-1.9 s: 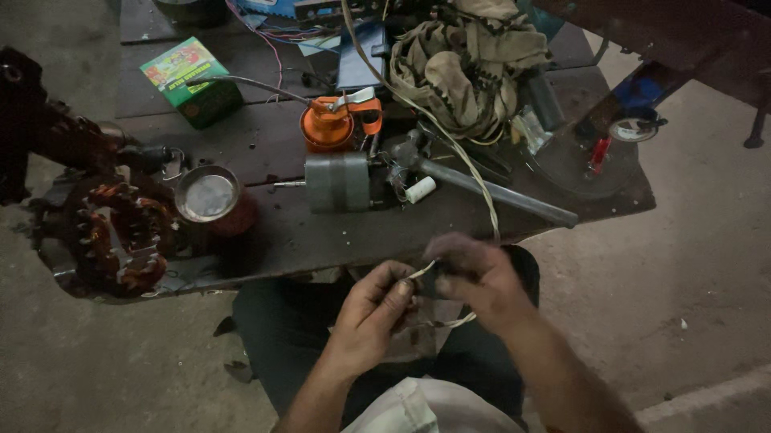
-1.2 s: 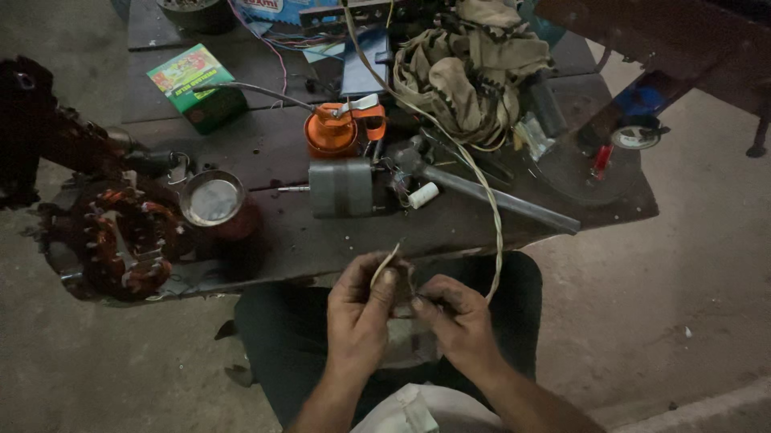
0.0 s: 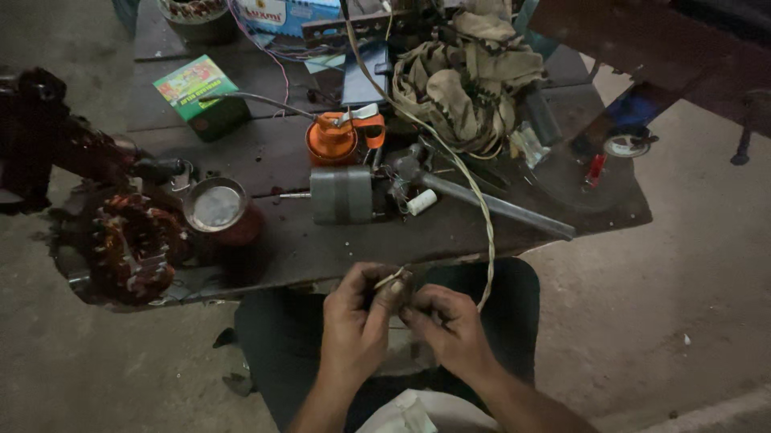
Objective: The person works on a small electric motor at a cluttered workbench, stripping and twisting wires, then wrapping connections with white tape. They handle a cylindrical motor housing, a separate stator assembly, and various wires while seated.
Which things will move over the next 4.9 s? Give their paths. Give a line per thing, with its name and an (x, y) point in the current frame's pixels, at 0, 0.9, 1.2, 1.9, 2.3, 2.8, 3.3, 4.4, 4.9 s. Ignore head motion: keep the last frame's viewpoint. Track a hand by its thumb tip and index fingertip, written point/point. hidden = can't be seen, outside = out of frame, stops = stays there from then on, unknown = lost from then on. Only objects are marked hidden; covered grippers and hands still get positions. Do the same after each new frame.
twisted cream cable: (485, 214) (486, 216) (483, 220) (419, 248) (399, 243) (525, 215) (495, 163) (523, 88) (523, 88)
grey cylindrical motor: (341, 195) (341, 195) (341, 195) (341, 195) (341, 195) (341, 195) (341, 195) (341, 195) (358, 199)
left hand: (393, 282)/(395, 276) (401, 303)/(409, 294) (396, 312)/(408, 297) (362, 329)/(369, 317) (350, 334)/(353, 322) (361, 321)/(351, 278) (387, 308)/(380, 284) (332, 257)/(305, 215) (359, 243)/(349, 167)
right hand: (407, 315)/(407, 315) (439, 290)/(430, 284) (443, 307)/(434, 291) (401, 319)/(392, 312) (376, 328)/(369, 310) (474, 330)/(467, 314) (733, 197)/(704, 197) (425, 239)/(439, 233) (461, 215)/(467, 203)

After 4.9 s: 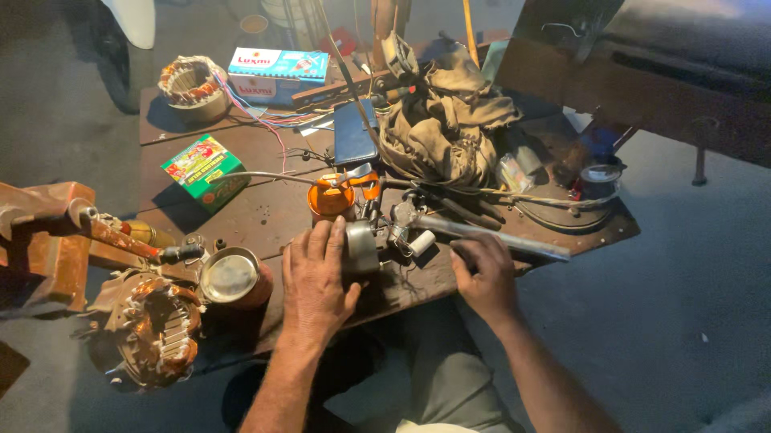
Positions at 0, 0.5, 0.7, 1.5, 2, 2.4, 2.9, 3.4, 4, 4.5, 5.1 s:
grey cylindrical motor: (353, 248) (373, 269) (374, 268) (367, 270) (367, 273) (369, 272) stops
crumpled khaki cloth: (442, 126) (457, 116) (475, 123) (458, 116) (460, 89) (443, 94) (445, 112) (445, 112) (469, 127) (434, 126) (409, 124)
left hand: (359, 288)/(341, 220) (376, 304)/(367, 252) (372, 304)/(369, 255) (367, 303)/(364, 263) (360, 311)/(364, 267) (363, 312)/(365, 268) (369, 307)/(368, 269) (374, 311)/(371, 270) (377, 309)/(372, 270) stops
right hand: (452, 249)/(457, 238) (445, 161)/(449, 124) (498, 139)/(508, 127) (440, 129)/(454, 100) (473, 80)/(486, 70) (437, 106)/(472, 52) (389, 141)/(399, 138) (380, 160)/(372, 143) (495, 135)/(510, 112) (442, 160)/(443, 133) (428, 151)/(420, 131)

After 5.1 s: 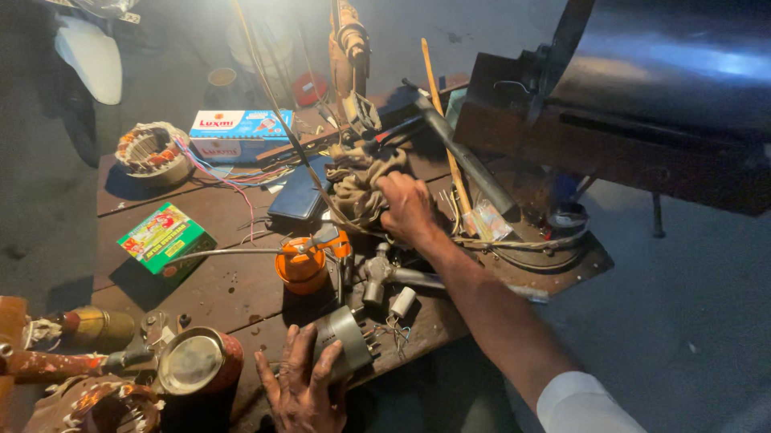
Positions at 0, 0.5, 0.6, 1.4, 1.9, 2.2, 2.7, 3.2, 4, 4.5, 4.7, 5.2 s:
grey cylindrical motor: (339, 344) (334, 344) (332, 341) (329, 346) (325, 347) (326, 344) (326, 343) (330, 346) (325, 355) (326, 358) (331, 353) (327, 342)
crumpled khaki cloth: (365, 186) (410, 172) (417, 178) (404, 210) (411, 178) (408, 137) (405, 129) stops
metal-handled hammer: (428, 280) (428, 280) (428, 280) (428, 280) (428, 280) (428, 280) (428, 280) (428, 280) (427, 296) (437, 279) (450, 276) (450, 276)
left hand: (346, 375)/(336, 343) (341, 372)/(330, 337) (339, 374)/(330, 338) (340, 386)/(326, 344) (347, 383)/(326, 349) (344, 384)/(327, 348) (344, 380)/(325, 344) (340, 384)/(329, 355) (338, 388)/(314, 349) (336, 390)/(318, 347) (330, 387)/(324, 340) outside/(302, 423)
right hand: (390, 206)/(379, 187) (433, 198)/(430, 169) (415, 224)/(415, 203) (381, 356)/(370, 323) (430, 172)/(432, 148) (435, 133)/(439, 125) (446, 193)/(444, 177) (419, 274)/(419, 234) (410, 305)/(416, 282) (419, 285)/(426, 267) (400, 323)/(408, 288) (359, 365)/(330, 309)

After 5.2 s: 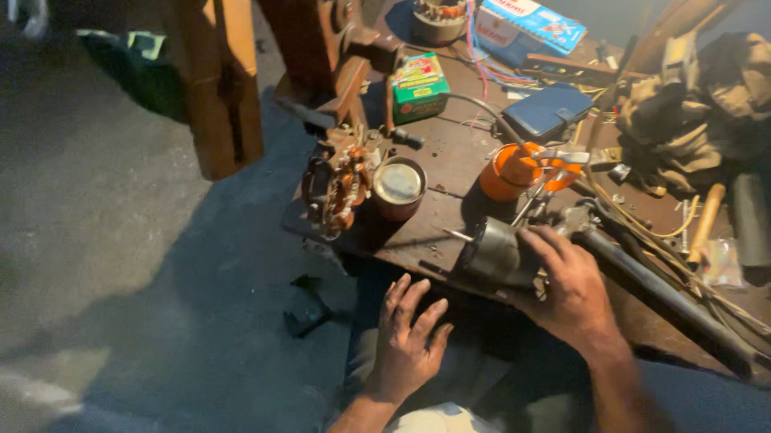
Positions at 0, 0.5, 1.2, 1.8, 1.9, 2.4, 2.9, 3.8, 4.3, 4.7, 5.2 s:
grey cylindrical motor: (496, 256) (508, 238) (488, 264) (488, 257) (493, 261) (460, 254) (468, 252) (486, 247) (493, 245) (482, 246) (485, 246)
metal-handled hammer: (644, 286) (644, 286) (644, 286) (644, 286) (644, 286) (644, 286) (644, 286) (667, 275) (684, 273) stops
small white capacitor: (567, 268) (567, 268) (567, 268) (567, 268) (567, 268) (567, 268) (567, 268) (567, 268) (567, 268) (555, 268) (553, 296)
left hand: (446, 327)/(442, 302) (430, 380)/(425, 371) (429, 333)/(423, 322) (479, 312)/(487, 253) (488, 310)/(495, 253) (438, 279)/(452, 243) unknown
right hand: (508, 295)/(524, 231) (511, 265)/(537, 215) (479, 299)/(516, 240) (551, 259)/(566, 228) (575, 245)/(591, 218) (579, 283)/(592, 280) (647, 331)/(667, 328) (595, 271)/(633, 244) (604, 271)/(625, 254) (541, 309)/(546, 282) (544, 318)/(555, 304)

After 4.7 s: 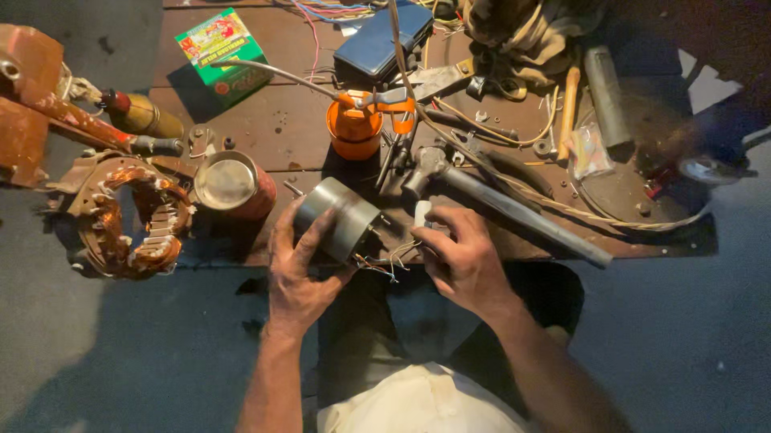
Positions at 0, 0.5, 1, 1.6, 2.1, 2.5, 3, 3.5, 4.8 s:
grey cylindrical motor: (336, 220) (337, 220) (345, 214) (348, 217) (347, 217) (344, 220) (344, 220) (342, 220) (331, 204)
orange oil can: (355, 126) (355, 126) (355, 126) (356, 127) (351, 124) (328, 143) (311, 146) (312, 142) (260, 111)
small white capacitor: (422, 215) (402, 254) (397, 218) (378, 235) stops
left hand: (355, 266)/(329, 212) (341, 279)/(306, 238) (352, 269)/(330, 223) (353, 269)/(349, 224) (356, 270)/(348, 225) (357, 268)/(350, 226) (357, 267)/(348, 226) (358, 264)/(350, 223) (345, 252)/(336, 209)
right hand: (429, 258)/(420, 231) (417, 274)/(419, 258) (445, 240)/(427, 212) (390, 147)/(402, 147) (397, 113)/(411, 75) (386, 129)/(398, 123) (363, 137)/(372, 101) (352, 149)/(365, 125) (389, 169)/(392, 157)

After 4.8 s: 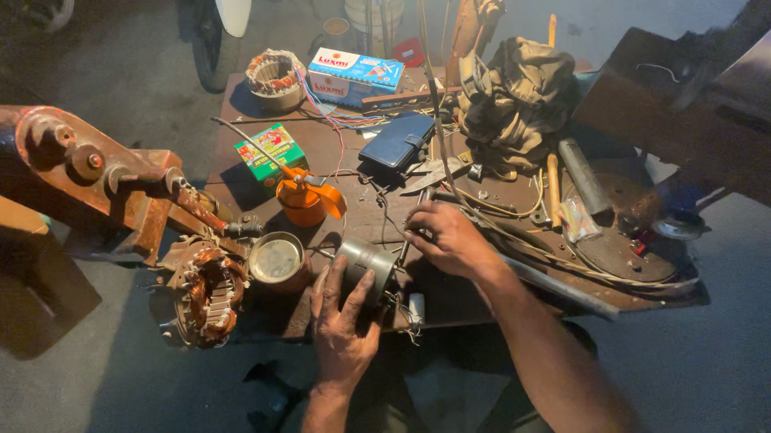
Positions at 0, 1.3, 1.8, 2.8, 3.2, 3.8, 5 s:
grey cylindrical motor: (364, 271) (372, 243) stops
short black wire: (388, 219) (430, 345) (436, 381) (475, 349) (450, 351) (436, 348) (431, 312)
left hand: (377, 313)/(372, 273) (387, 385)/(397, 380) (379, 419)/(388, 419) (376, 349)/(384, 337) (411, 344)/(420, 337) (430, 360)/(436, 357) (414, 328)/(423, 327)
right hand: (411, 240)/(412, 230) (438, 395)/(439, 395) (444, 360)/(427, 363) (507, 320)/(482, 324) (463, 345)/(447, 356) (447, 352)/(441, 333) (455, 320)/(454, 302)

